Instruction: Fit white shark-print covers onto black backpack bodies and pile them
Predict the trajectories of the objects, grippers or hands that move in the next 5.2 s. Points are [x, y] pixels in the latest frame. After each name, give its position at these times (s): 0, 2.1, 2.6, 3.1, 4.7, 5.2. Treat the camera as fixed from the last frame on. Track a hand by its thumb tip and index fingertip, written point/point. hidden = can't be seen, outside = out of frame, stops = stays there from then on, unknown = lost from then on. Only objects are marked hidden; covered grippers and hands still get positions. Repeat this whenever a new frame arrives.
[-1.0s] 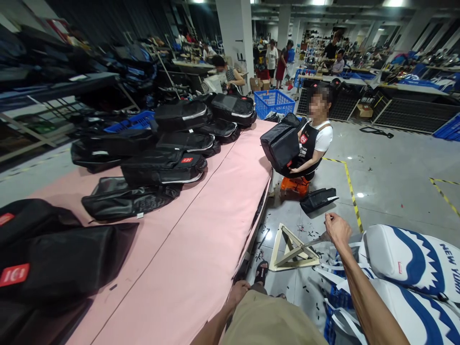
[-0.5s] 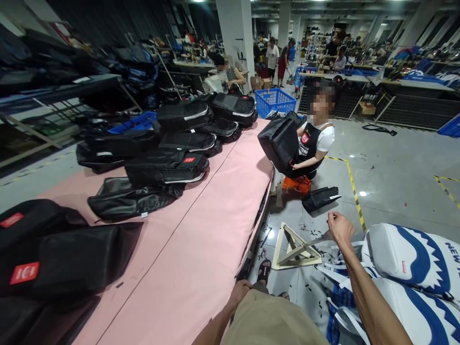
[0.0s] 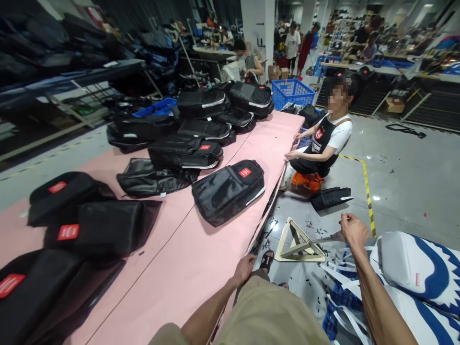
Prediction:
white shark-print backpack with black lining: hidden [222, 245] [239, 239] [275, 275] [343, 221] [339, 235]
left hand: [253, 264]/[259, 262] [202, 255]/[188, 249] [199, 234]/[198, 234] [253, 243]/[247, 242] unknown
right hand: [344, 215]/[343, 218] [231, 229]/[245, 208] [276, 240]/[274, 248] [288, 244]/[284, 221] [360, 202]/[357, 219] [387, 231]/[367, 234]

